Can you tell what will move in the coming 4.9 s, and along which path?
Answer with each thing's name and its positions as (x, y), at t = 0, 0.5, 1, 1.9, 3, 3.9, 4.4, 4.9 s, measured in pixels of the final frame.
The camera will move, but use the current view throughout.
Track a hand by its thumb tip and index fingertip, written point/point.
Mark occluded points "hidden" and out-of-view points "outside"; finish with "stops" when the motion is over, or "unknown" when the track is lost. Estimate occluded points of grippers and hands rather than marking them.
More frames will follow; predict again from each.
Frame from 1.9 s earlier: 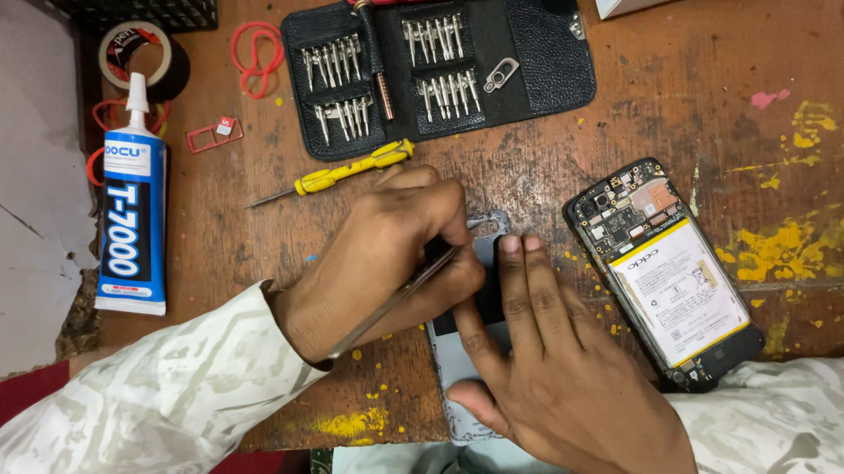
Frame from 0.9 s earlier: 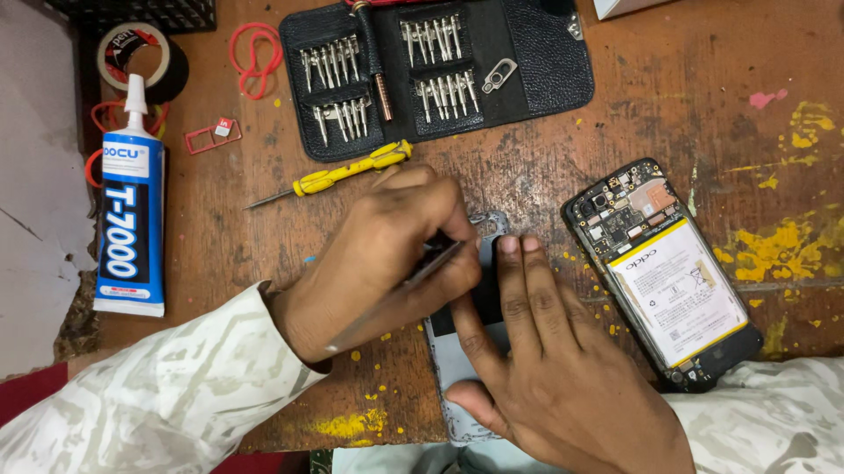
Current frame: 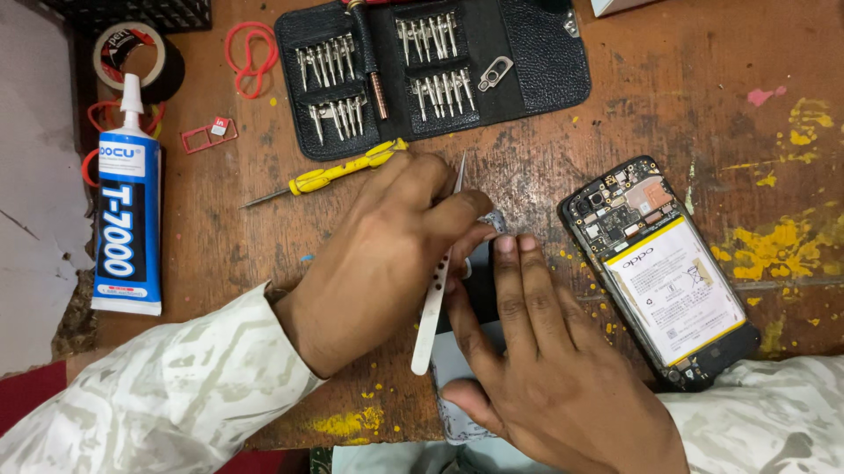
metal tweezers: (440, 267) (451, 265) (447, 263) (448, 263) (453, 299) (436, 317) (443, 311) (446, 317)
grey-blue phone back cover: (476, 324) (478, 325) (477, 326) (476, 325) (440, 299) (412, 283) stops
left hand: (478, 236)/(483, 210) (475, 210)/(467, 194) (469, 242)/(464, 221) (463, 244)/(462, 210) (465, 293)/(490, 254) (493, 298)/(474, 283) (498, 304)/(493, 288) (494, 308)/(485, 291)
right hand: (448, 389)/(469, 285) (451, 390)/(474, 284) (450, 394)/(472, 287) (443, 387)/(465, 282) (470, 453)/(479, 344) (460, 435)/(502, 321) (451, 434)/(501, 316) (451, 428)/(494, 314)

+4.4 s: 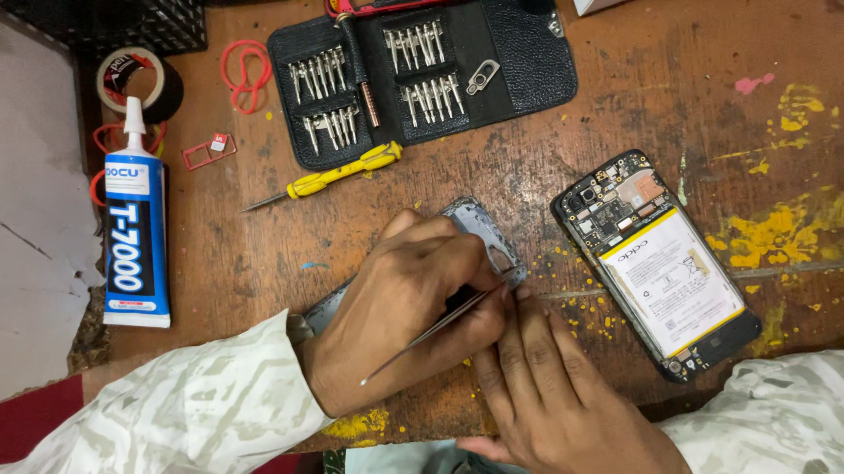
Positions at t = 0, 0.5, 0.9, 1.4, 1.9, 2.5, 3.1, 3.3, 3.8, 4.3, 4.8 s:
metal tweezers: (439, 325) (442, 331) (437, 337) (435, 336) (426, 333) (432, 335) (434, 339) (434, 344) (441, 346) (440, 336) (449, 341)
left hand: (493, 316)/(488, 299) (490, 320)/(479, 303) (491, 321)/(472, 301) (492, 321)/(477, 302) (482, 297)/(467, 282) (487, 315)/(475, 300) (487, 313)/(483, 299) (485, 313)/(480, 299) (489, 335)/(481, 310) (493, 322)/(479, 305) (496, 334)/(484, 298)

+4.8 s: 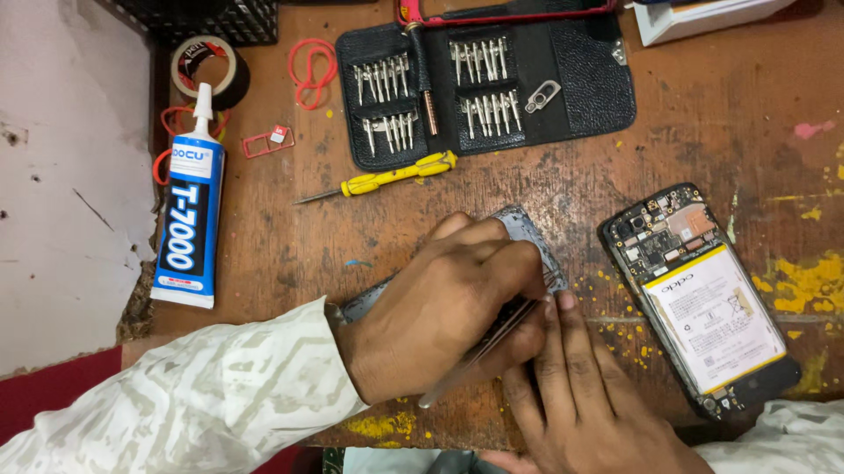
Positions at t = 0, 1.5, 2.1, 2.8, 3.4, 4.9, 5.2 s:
metal tweezers: (488, 341) (494, 349) (487, 351) (483, 340) (477, 333) stops
left hand: (536, 339)/(528, 302) (539, 337)/(533, 298) (536, 330)/(531, 298) (539, 323)/(538, 306) (535, 297)/(536, 281) (530, 299)/(524, 281) (530, 304)/(518, 288)
right hand: (479, 455)/(528, 330) (529, 383)/(543, 344) (478, 441)/(528, 327) (482, 442)/(528, 326) (479, 443)/(527, 330) stops

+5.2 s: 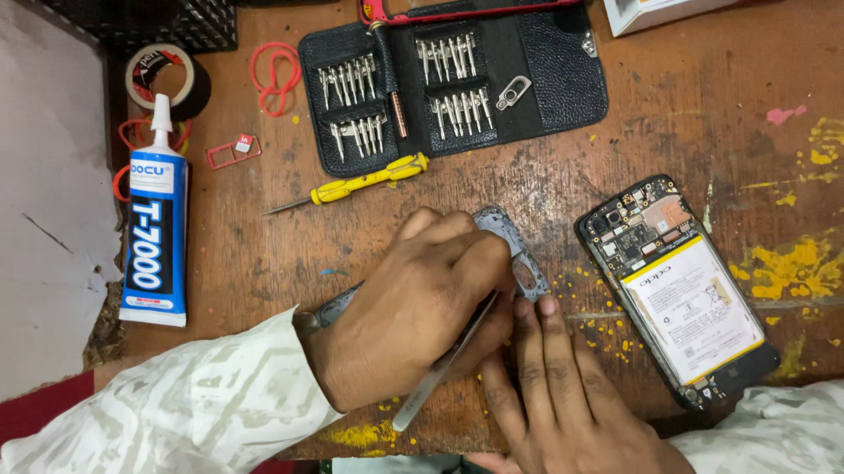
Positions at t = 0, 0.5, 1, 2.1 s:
left hand: (509, 312)/(496, 296) (514, 316)/(497, 302) (520, 319)/(507, 307) (516, 323)/(512, 309)

